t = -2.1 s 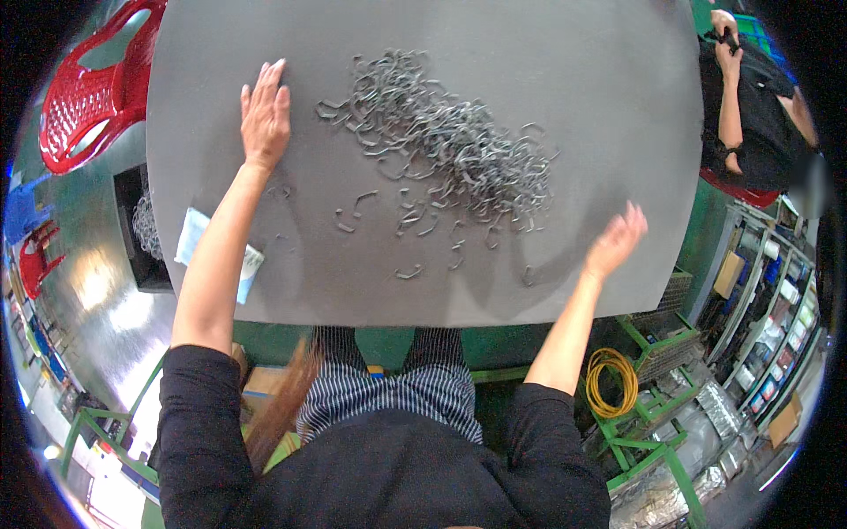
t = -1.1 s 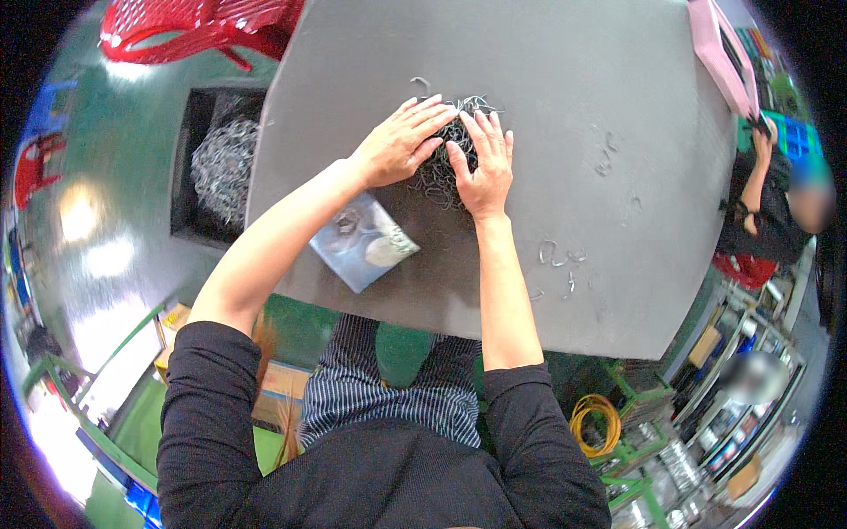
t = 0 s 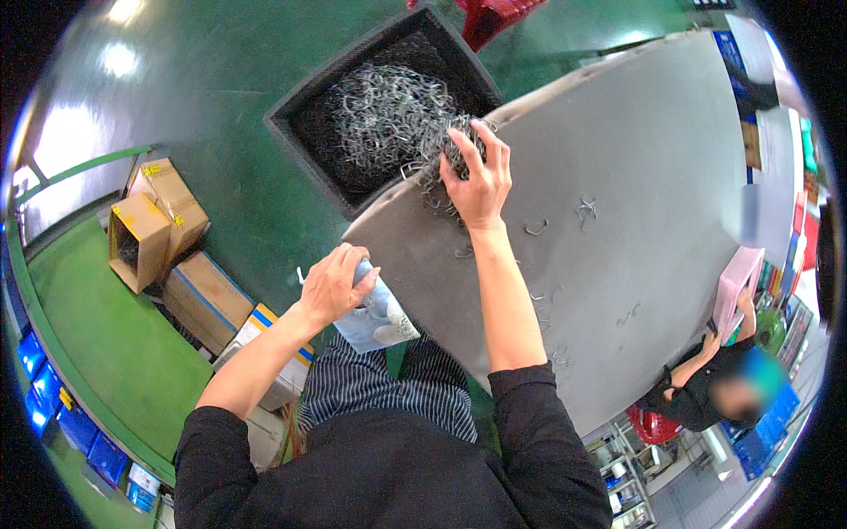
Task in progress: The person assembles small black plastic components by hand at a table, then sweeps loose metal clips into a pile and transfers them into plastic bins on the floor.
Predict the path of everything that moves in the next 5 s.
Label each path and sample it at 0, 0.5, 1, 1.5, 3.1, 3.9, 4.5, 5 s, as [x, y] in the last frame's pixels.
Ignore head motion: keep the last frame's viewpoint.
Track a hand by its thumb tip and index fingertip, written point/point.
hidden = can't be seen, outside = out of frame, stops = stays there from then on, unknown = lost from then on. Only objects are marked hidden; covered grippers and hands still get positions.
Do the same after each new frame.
pile of metal clips: [453, 152] [396, 105] hidden hidden hidden hidden hidden hidden
light blue pouch: [369, 311] [332, 339] [346, 392] [354, 395] [238, 302] [226, 293] [366, 295] [506, 282]
left hand: [376, 273]/[363, 257] [326, 300]/[314, 288] [326, 341]/[319, 329] [334, 343]/[326, 335] [223, 243]/[218, 235] [207, 227]/[205, 221] [286, 224]/[284, 192] [201, 33]/[212, 19]
right hand: [451, 156]/[455, 132] [412, 66]/[419, 35] [592, 317]/[613, 316] [619, 280]/[638, 282] [534, 253]/[561, 247] [308, 177]/[340, 137] [404, 315]/[426, 294] [428, 277]/[454, 295]

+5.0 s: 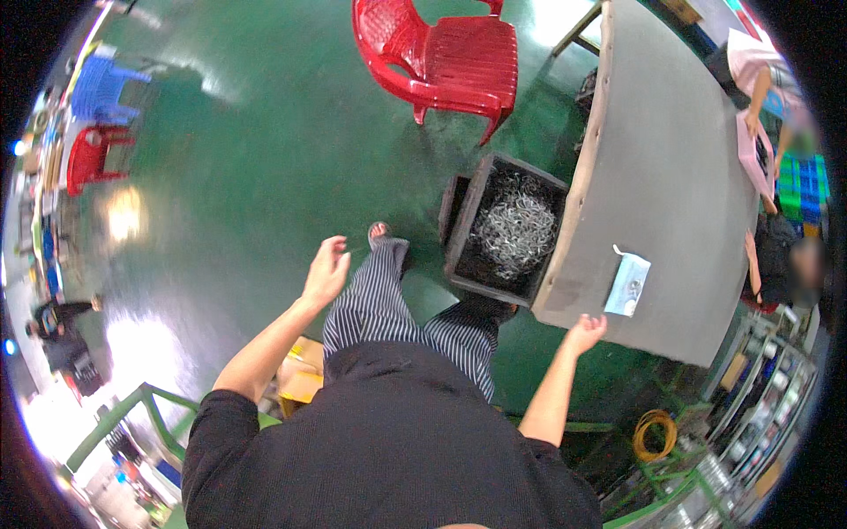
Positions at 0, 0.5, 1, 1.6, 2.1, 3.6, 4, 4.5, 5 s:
black bin of metal clips: [510, 231] [510, 231] [510, 231] [500, 232] [483, 233] [363, 182] stops
black bin with brown liner and clips: [453, 209] [453, 209] [453, 209] [453, 209] [453, 209] [453, 209] [453, 209] [472, 225] [477, 233]
left hand: [345, 255]/[340, 239] [305, 239]/[311, 235] [311, 258]/[315, 254] [467, 207]/[467, 191] [438, 222]/[440, 207] [337, 181]/[336, 174] [375, 161]/[363, 139] [451, 208]/[441, 185] [453, 205]/[444, 184]
right hand: [582, 312]/[600, 312] [477, 277]/[466, 287] [488, 286]/[486, 290] [481, 292]/[482, 294] [469, 307]/[479, 309] [372, 219]/[382, 220] [458, 293]/[478, 308] [479, 271]/[484, 268] [483, 272]/[486, 265]

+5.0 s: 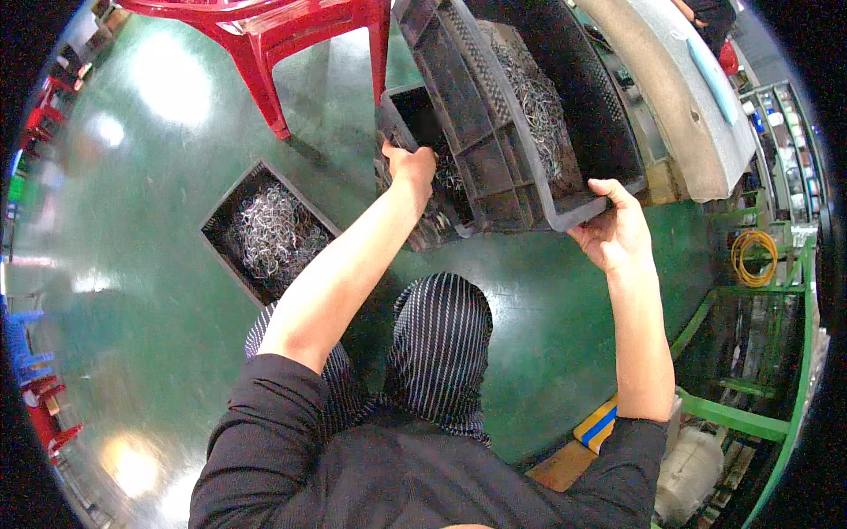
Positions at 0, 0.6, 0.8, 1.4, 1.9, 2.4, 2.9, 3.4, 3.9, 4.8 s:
black bin of metal clips: [271, 234] [271, 234] [271, 234] [271, 234] [271, 234] [271, 234] [271, 234] [271, 234] [271, 234] [306, 213]
black bin with brown liner and clips: [527, 112] [553, 179] [552, 286] [551, 312] [553, 228] stops
black bin of metal clips: [430, 156] [420, 162] [447, 145] [468, 154] [468, 158] [458, 143] [263, 202] [216, 330] [224, 334] [212, 315]
left hand: [425, 154]/[386, 143] [408, 163]/[378, 144] [407, 170]/[379, 153] [387, 175]/[380, 163] [379, 182]/[374, 174] [377, 147]/[354, 154] [191, 197]/[184, 192] [171, 361]/[164, 361] [178, 349]/[164, 343] [269, 229]/[246, 225]
right hand: [593, 176]/[576, 171] [616, 290]/[613, 286] [597, 407]/[597, 402] [531, 363]/[528, 357] [526, 278]/[526, 278] [534, 130]/[542, 125] [343, 178]/[368, 166] [253, 309]/[266, 297] [264, 221]/[262, 208] [287, 220]/[279, 203]

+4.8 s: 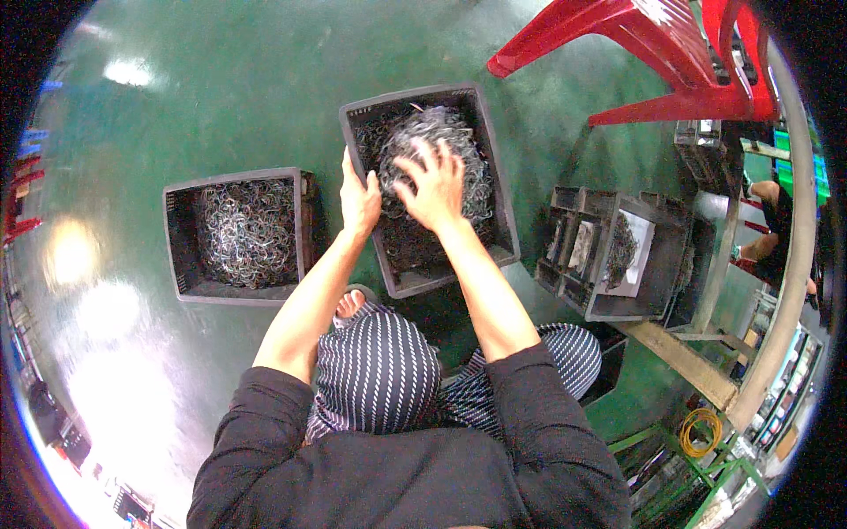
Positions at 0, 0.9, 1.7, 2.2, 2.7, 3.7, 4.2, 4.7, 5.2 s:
black bin of metal clips: [429, 188] [439, 178] [441, 176] [441, 176] [441, 176] [441, 176] [423, 182] [395, 193] [215, 243]
left hand: [374, 173]/[347, 147] [379, 167]/[350, 137] [433, 121]/[437, 91] [522, 186]/[510, 141] [512, 192]/[501, 144] [517, 116]/[514, 111] [364, 131]/[336, 115] [306, 205]/[278, 185] [188, 292]/[188, 295]
right hand: [403, 182]/[407, 155] [430, 171]/[430, 138] [545, 180]/[554, 173] [663, 187]/[662, 186] [630, 178]/[628, 176] [568, 210]/[562, 199] [438, 255]/[438, 255] [471, 273]/[479, 270] [296, 236]/[305, 220]

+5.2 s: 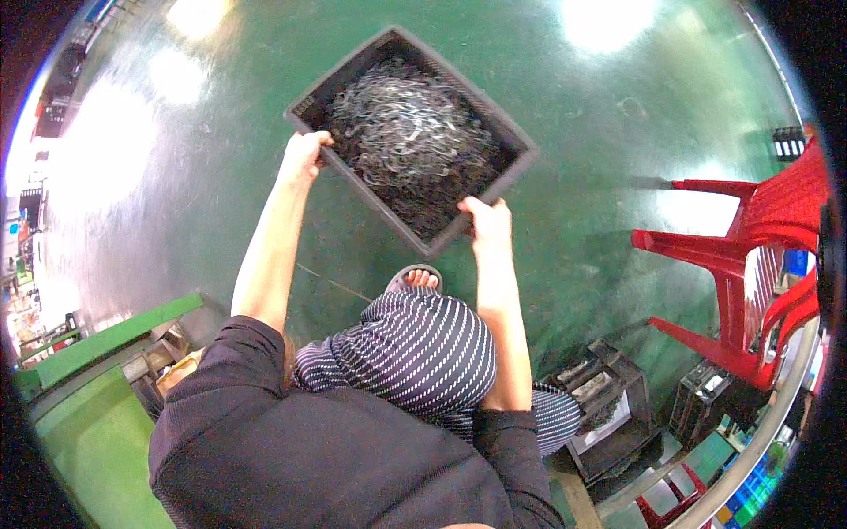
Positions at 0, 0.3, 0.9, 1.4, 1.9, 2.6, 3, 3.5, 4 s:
black bin of metal clips: [412, 138] [399, 137] [431, 146] [522, 169] [516, 162] [588, 244] stops
left hand: [332, 135]/[327, 136] [285, 121]/[302, 135] [344, 96]/[365, 98] [453, 68]/[468, 92] [434, 142]/[444, 130] [564, 170]/[591, 141] [647, 481]/[661, 498] outside outside
right hand: [465, 202]/[476, 200] [447, 187]/[462, 185] [447, 218]/[464, 223] [508, 262]/[530, 264] [509, 248]/[530, 236] [534, 346]/[560, 327] outside/[539, 523] [592, 481]/[582, 488] [595, 485]/[588, 490]

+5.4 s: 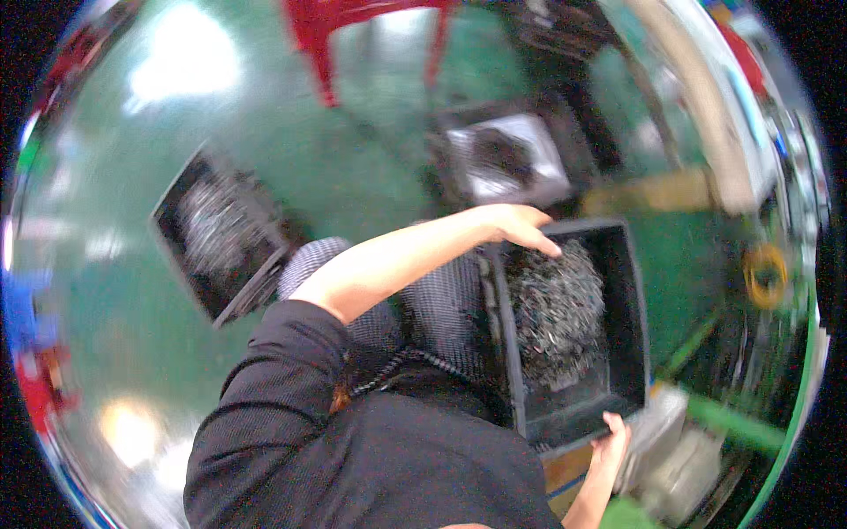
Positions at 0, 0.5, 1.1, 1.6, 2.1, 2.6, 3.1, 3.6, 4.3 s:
black bin of dark clips: [566, 331] [314, 157] [225, 188] [218, 200] stops
black bin with white liner and clips: [506, 156] [506, 156] [506, 156] [506, 156] [506, 156] [506, 156] [506, 156] [506, 156] [525, 142]
empty black bin: hidden hidden hidden hidden hidden [601, 126] [601, 126] [586, 114] [626, 107]
left hand: [555, 255]/[550, 235] [183, 141]/[169, 123] [191, 231]/[174, 208] [181, 234]/[168, 213] [178, 233]/[167, 217] [200, 104]/[172, 73] [491, 127]/[521, 96] [455, 185]/[453, 161] [466, 168]/[441, 155]
right hand: [609, 414]/[610, 408] [417, 158]/[420, 155] [284, 161]/[293, 122] [281, 177]/[278, 149] [267, 173]/[269, 148] [490, 217]/[488, 202] [633, 183]/[636, 177] [603, 159]/[602, 161] [659, 152]/[656, 155]

